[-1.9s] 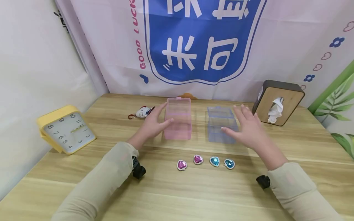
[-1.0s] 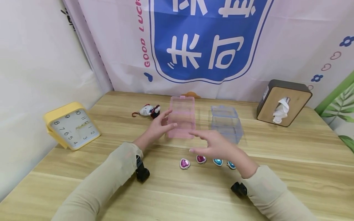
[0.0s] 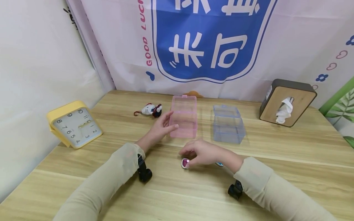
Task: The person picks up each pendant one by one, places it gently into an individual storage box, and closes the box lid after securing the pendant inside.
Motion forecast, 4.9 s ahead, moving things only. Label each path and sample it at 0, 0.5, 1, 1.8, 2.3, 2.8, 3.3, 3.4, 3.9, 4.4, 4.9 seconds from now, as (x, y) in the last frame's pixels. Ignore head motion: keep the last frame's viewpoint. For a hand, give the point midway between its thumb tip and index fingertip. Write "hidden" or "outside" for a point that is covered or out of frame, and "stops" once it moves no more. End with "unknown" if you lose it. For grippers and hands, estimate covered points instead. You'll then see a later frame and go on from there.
pink heart pendant: (185, 163) (185, 162) (184, 161) (184, 156) (185, 145) (187, 130) (184, 124) (184, 122) (183, 121) (182, 124) (187, 131)
right hand: (178, 160) (176, 161) (177, 162) (177, 155) (179, 142) (184, 127) (181, 122) stops

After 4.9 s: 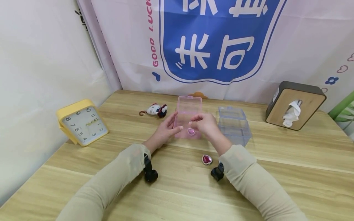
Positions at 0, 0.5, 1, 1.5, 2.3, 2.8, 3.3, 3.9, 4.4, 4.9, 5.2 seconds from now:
pink heart pendant: (207, 160) (207, 160) (207, 160) (207, 160) (206, 159) (205, 159) (207, 159) (206, 153) (202, 140) (200, 129) (198, 124)
right hand: (185, 123) (189, 124) (194, 135) (196, 147) (199, 157) (200, 158) (202, 159) (201, 152) (198, 140) (197, 128) (196, 124)

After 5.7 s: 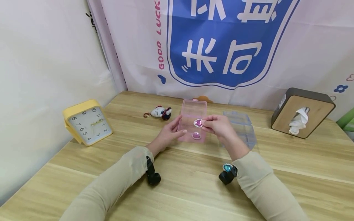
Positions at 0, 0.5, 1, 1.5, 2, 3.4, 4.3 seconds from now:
pink heart pendant: (199, 123) (196, 123) (191, 126) (187, 137) stops
left hand: (179, 122) (179, 122) (180, 122) (179, 122) (180, 122) (215, 124) (223, 128)
right hand: (197, 122) (194, 121) (189, 124) (188, 125) (192, 122) (229, 153) (224, 162)

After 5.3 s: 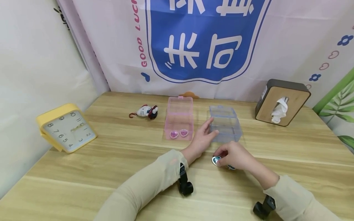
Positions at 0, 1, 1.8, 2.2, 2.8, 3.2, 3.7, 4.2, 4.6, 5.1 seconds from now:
blue heart pendant: (216, 161) (218, 159) (225, 150) (226, 143) (227, 138) (229, 129) (226, 125) (221, 129) (222, 138) (222, 138)
right hand: (210, 160) (213, 155) (221, 145) (224, 139) (224, 134) (226, 126) (224, 120) (218, 125) (218, 126) (225, 126)

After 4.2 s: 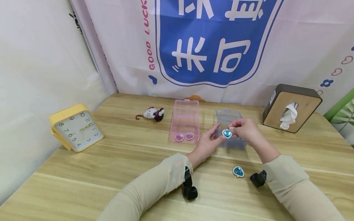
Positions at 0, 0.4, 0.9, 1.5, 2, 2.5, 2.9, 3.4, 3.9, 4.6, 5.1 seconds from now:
blue heart pendant: (227, 133) (228, 142) stops
blue heart pendant: (238, 172) (238, 172) (238, 172) (238, 172) (238, 172) (238, 172) (238, 171) (238, 171) (239, 169) (236, 169) (235, 162)
right hand: (225, 129) (224, 130) (231, 130) (236, 147) (236, 162) (231, 168) (231, 169) (231, 171) (232, 168) (232, 165) (232, 158)

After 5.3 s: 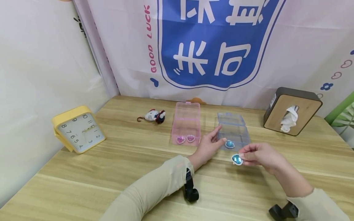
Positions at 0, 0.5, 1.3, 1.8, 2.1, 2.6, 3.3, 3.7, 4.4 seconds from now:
blue heart pendant: (237, 160) (239, 147) (236, 132) (231, 133) (227, 136) (225, 139) stops
right hand: (233, 156) (235, 144) (234, 130) (228, 130) (225, 132) (225, 134) (235, 121) (245, 118) (240, 116)

